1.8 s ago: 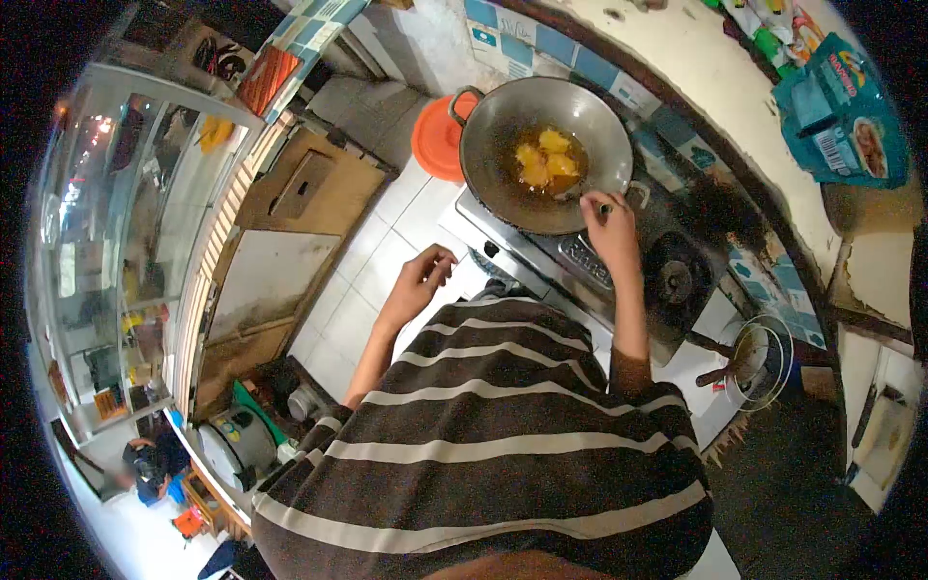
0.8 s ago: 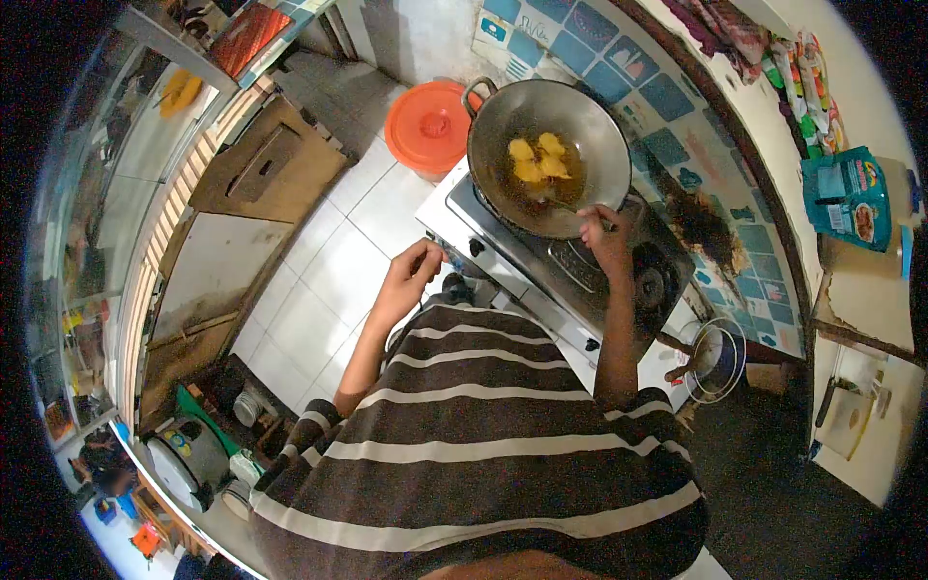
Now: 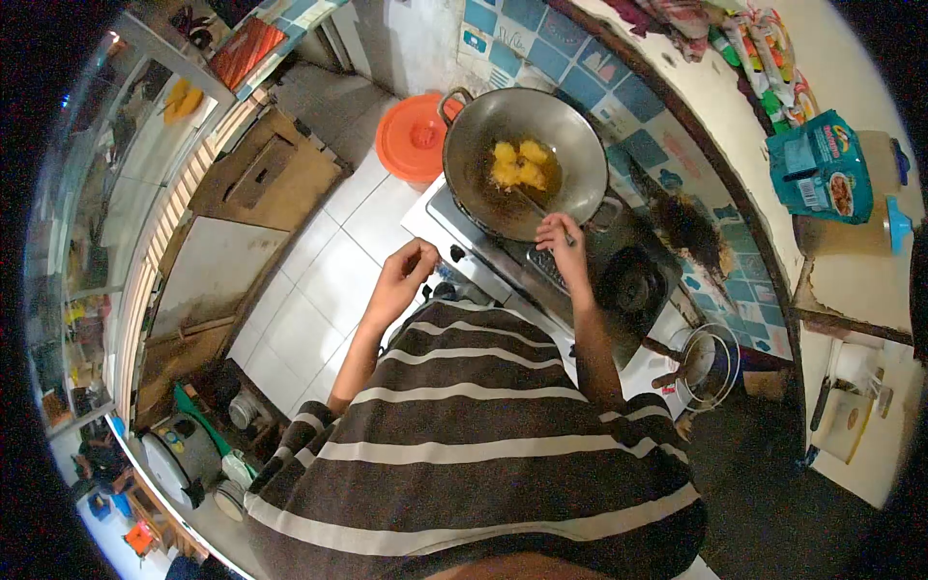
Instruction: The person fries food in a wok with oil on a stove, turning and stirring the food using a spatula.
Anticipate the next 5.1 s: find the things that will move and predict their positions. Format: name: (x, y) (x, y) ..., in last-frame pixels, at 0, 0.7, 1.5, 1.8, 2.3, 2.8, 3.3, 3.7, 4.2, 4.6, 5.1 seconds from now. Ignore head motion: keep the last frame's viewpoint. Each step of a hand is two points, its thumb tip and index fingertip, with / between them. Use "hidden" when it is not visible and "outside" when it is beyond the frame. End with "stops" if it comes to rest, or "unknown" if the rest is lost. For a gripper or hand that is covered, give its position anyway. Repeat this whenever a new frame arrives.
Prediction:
metal spatula: (536, 207) (538, 212) (554, 205) (562, 208) (539, 203) (545, 182) (558, 178) (551, 177) (540, 194) (549, 204) (541, 180)
yellow fritter: (505, 152) (505, 152) (505, 152) (505, 152) (505, 152) (504, 149) (498, 152) (491, 146) (471, 145) (467, 136) (467, 136)
yellow fritter: (505, 174) (507, 177) (484, 161) (484, 161) (484, 161) (484, 161) (484, 161) (479, 148) (462, 157) (479, 162) (479, 162)
left hand: (435, 252)/(436, 263) (449, 239)/(451, 249) (441, 238)/(442, 246) (442, 236)/(443, 245) (435, 227)/(436, 240) (443, 226)/(445, 234) (436, 226)/(437, 237) (435, 226)/(435, 236) (436, 225)/(438, 232) (437, 222)/(437, 234) (433, 228)/(435, 235)
right hand: (554, 217)/(544, 221) (553, 244)/(546, 246) (569, 250)/(562, 254) (587, 220)/(577, 226) (570, 192)/(564, 206) (580, 200)/(572, 209) (571, 211)/(569, 207) (568, 215)/(564, 209) (571, 223)/(564, 225) (574, 225)/(571, 228) (556, 210)/(555, 210)

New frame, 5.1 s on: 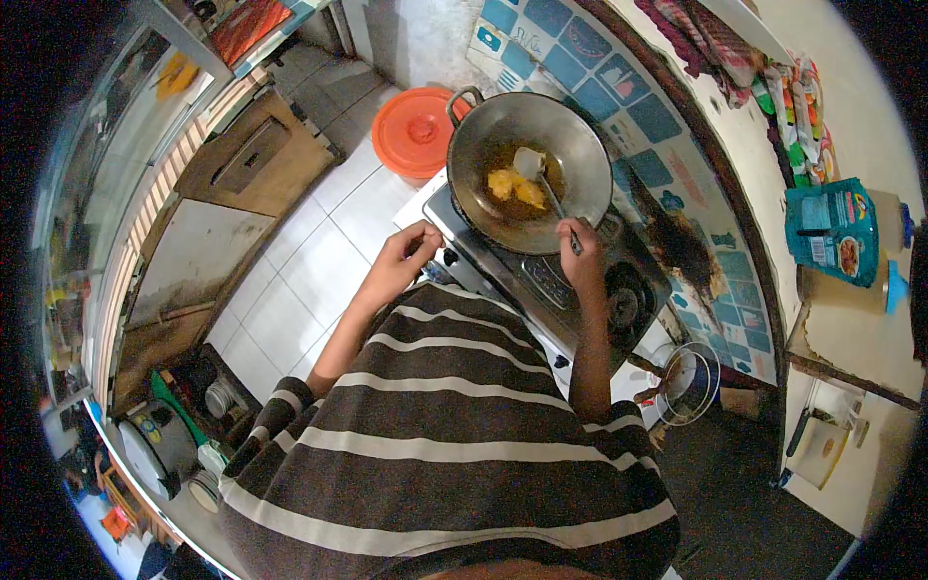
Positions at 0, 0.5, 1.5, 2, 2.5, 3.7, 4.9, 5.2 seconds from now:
metal spatula: (551, 196) (569, 195) (576, 198) (570, 206) (562, 208) (546, 197) (589, 206) (574, 225)
yellow fritter: (529, 193) (529, 193) (529, 193) (529, 193) (529, 193) (529, 193) (529, 193) (548, 187)
right hand: (563, 228)/(562, 228) (571, 231)/(572, 227) (590, 220)/(588, 224) (594, 233)/(585, 235) (592, 223)/(584, 225) (562, 220)/(560, 222) (587, 234)/(589, 228) (578, 248)/(577, 249)

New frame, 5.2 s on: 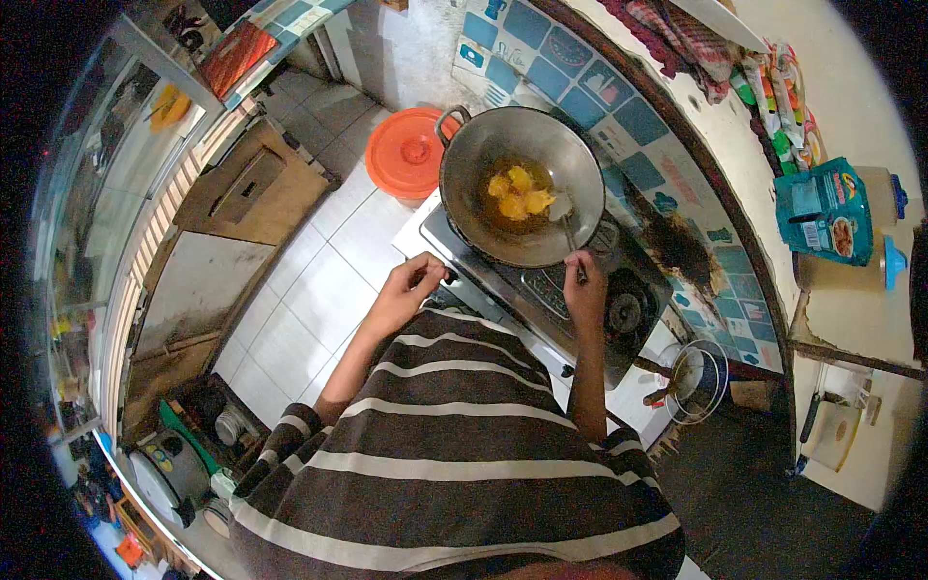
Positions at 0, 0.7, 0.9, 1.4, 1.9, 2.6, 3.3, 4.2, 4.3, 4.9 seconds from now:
metal spatula: (568, 235) (549, 235) (554, 241) (555, 247) (570, 241) (570, 244) (567, 229) (582, 195) (580, 200) (582, 207)
left hand: (442, 271)/(443, 280) (430, 283)/(432, 292) (426, 289)/(426, 297) (416, 308)/(441, 303) (434, 314)/(456, 301) (453, 336)/(467, 328) (450, 329)/(464, 322) (441, 320)/(452, 312) stops
right hand: (574, 258)/(573, 258) (562, 245)/(561, 247) (563, 254)/(560, 255) (574, 241)/(569, 251) (588, 225)/(586, 238) (585, 231)/(577, 255) (582, 213)/(578, 242) (582, 215)/(580, 216) stops

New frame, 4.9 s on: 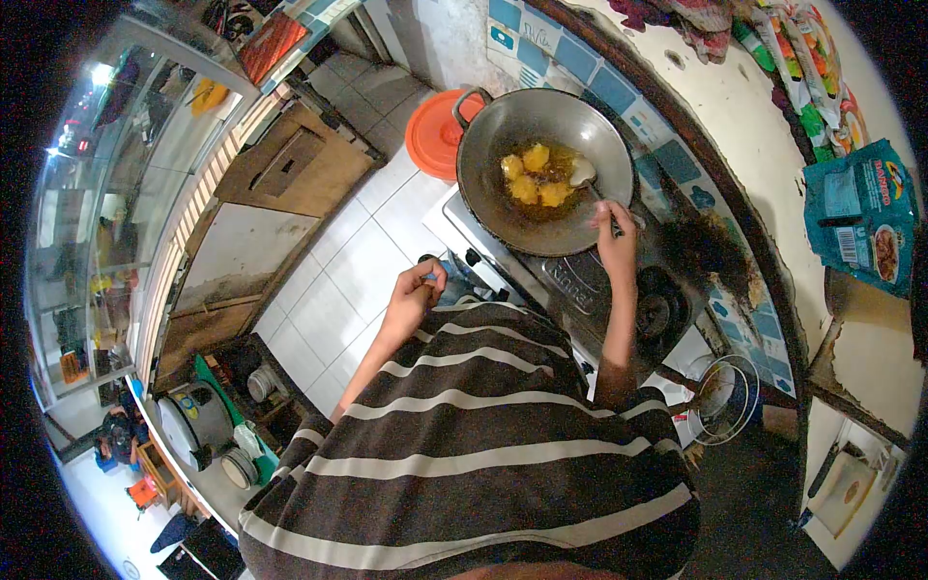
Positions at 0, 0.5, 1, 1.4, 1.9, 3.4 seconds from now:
metal spatula: (596, 194) (586, 205) (577, 203) (586, 199) (600, 187) (581, 203)
right hand: (598, 208)/(598, 210) (603, 214)/(601, 215) (600, 212)/(589, 212) (627, 208)/(609, 211) (632, 201)/(615, 200) (611, 218)/(599, 220)

